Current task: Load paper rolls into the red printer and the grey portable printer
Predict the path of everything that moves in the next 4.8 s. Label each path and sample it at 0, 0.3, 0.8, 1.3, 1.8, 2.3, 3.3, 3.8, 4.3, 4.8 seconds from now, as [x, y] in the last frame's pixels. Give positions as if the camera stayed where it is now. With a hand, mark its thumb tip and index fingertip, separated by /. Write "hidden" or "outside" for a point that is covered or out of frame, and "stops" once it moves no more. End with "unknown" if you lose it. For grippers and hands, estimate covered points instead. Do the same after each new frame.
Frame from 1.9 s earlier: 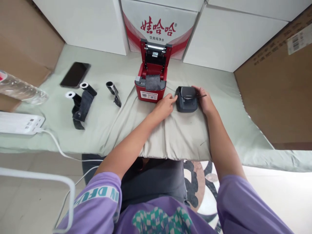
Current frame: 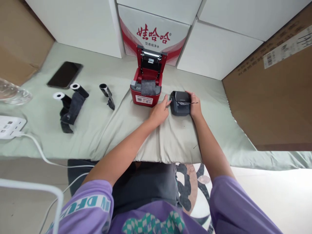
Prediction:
left hand: [165, 109]/[168, 94] [165, 110]/[169, 95] [166, 110]/[170, 95] stops
right hand: [194, 92]/[184, 92] [194, 91]/[184, 92] [192, 92]/[183, 92] [194, 92]/[183, 92] [192, 91]/[183, 92] [193, 91]/[183, 93] [192, 91]/[183, 92] [192, 92]/[184, 92] [197, 91]/[189, 96] [201, 93]/[190, 92]

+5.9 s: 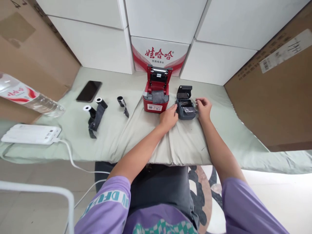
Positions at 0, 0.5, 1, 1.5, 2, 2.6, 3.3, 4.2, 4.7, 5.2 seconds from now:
black paper roll with white core: [185, 104] [185, 104] [190, 102] [187, 83] [106, 94] [110, 109] stops
black paper roll with white core: [101, 103] [101, 103] [101, 103] [101, 103] [101, 103] [99, 103] [161, 86] [202, 97] [203, 92] [194, 98]
left hand: [175, 113]/[177, 104] [175, 113]/[177, 104] [177, 113]/[177, 104] [176, 113]/[178, 108] [177, 113]/[178, 105] [177, 113]/[179, 106] [178, 113]/[178, 111] [177, 113]/[179, 107] [180, 112]/[181, 102] [183, 116]/[188, 113]
right hand: [197, 101]/[195, 100] [185, 106]/[184, 102] [189, 105]/[187, 100] [186, 86]/[191, 81] [103, 100]/[102, 93] [92, 96]/[96, 93] [167, 83]/[164, 80] [197, 93]/[199, 95] [198, 96]/[202, 88] [192, 101]/[191, 92]

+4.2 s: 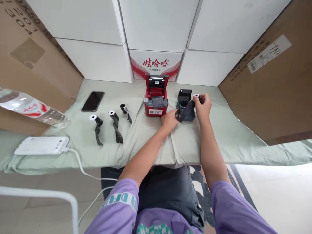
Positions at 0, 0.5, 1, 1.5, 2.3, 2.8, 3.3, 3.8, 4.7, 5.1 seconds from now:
black paper roll with white core: [199, 99] [199, 95] [191, 100] [188, 102] [185, 104] [186, 105] hidden hidden hidden hidden
left hand: [177, 116]/[178, 110] [180, 114]/[180, 105] [183, 118]/[187, 114] [186, 119]/[188, 116] [183, 116]/[186, 114] [186, 117]/[189, 114] [186, 118]/[189, 115] [185, 117]/[188, 114] [178, 115]/[179, 104] [176, 115]/[177, 104]
right hand: [194, 96]/[196, 97] [195, 99]/[198, 91] [190, 103]/[189, 95] [188, 104]/[187, 98] [188, 104]/[186, 102] [191, 99]/[193, 91] [188, 105]/[187, 97] [189, 106]/[186, 96] stops

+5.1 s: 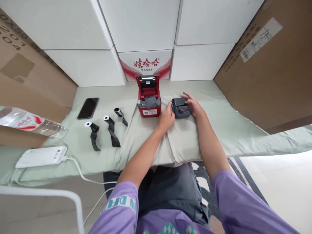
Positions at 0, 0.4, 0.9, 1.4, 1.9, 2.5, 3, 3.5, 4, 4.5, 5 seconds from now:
left hand: [172, 113]/[172, 102] [170, 112]/[169, 101] [170, 113]/[169, 101] [170, 113]/[169, 102] [170, 113]/[170, 103] [170, 112]/[170, 103] [172, 111]/[172, 103] [175, 109]/[177, 108] [150, 104]/[154, 100] [148, 100]/[150, 100] [144, 98]/[147, 97]
right hand: [186, 102]/[182, 93] [183, 94]/[181, 103] [174, 98]/[181, 107] [184, 95]/[182, 104] [195, 95]/[187, 98] [197, 93]/[187, 97] [194, 94]/[193, 99] [193, 92]/[193, 102] [191, 94]/[191, 101] [191, 94]/[190, 101] [190, 94]/[188, 102]

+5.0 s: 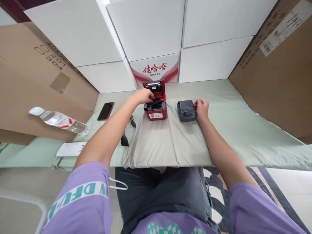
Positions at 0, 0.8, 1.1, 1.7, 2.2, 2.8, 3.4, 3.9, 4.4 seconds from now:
black paper roll with white core: [120, 122] [120, 122] [120, 122] [120, 122] [120, 122] [118, 122] [116, 106] [131, 96] [154, 98]
black paper roll with white core: [155, 100] [155, 100] [155, 97] [104, 114] [110, 124] stops
left hand: [151, 102]/[154, 100] [153, 103]/[155, 102] [151, 101]/[153, 96] [108, 113]/[100, 112] [111, 123]/[107, 120] [118, 124]/[121, 115] [115, 101]/[115, 99] [134, 89]/[137, 91] [153, 100]/[155, 95]

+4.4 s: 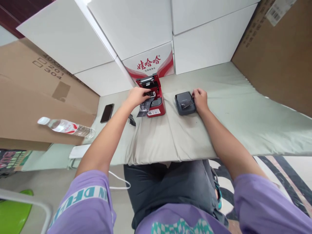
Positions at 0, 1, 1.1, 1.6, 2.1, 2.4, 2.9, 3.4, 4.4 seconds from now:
left hand: [149, 96]/[151, 91] [145, 78]/[148, 77] [144, 80]/[148, 79] [152, 88]/[154, 93] [145, 90]/[148, 88] [142, 95]/[146, 91] [140, 95]/[141, 94] [142, 97]/[141, 95] [140, 99]/[142, 97]
right hand: [193, 88]/[193, 95] [193, 89]/[193, 95] [193, 89]/[193, 95] [193, 90]/[192, 96] [185, 80]/[181, 85] [150, 88]/[149, 87] [157, 91]/[153, 87] [162, 93]/[164, 87] [165, 94]/[162, 90]

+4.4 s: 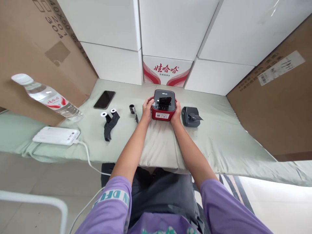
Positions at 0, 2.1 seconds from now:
red printer: [163, 106] [161, 97]
right hand: [177, 102]/[173, 98] [161, 104]/[172, 92]

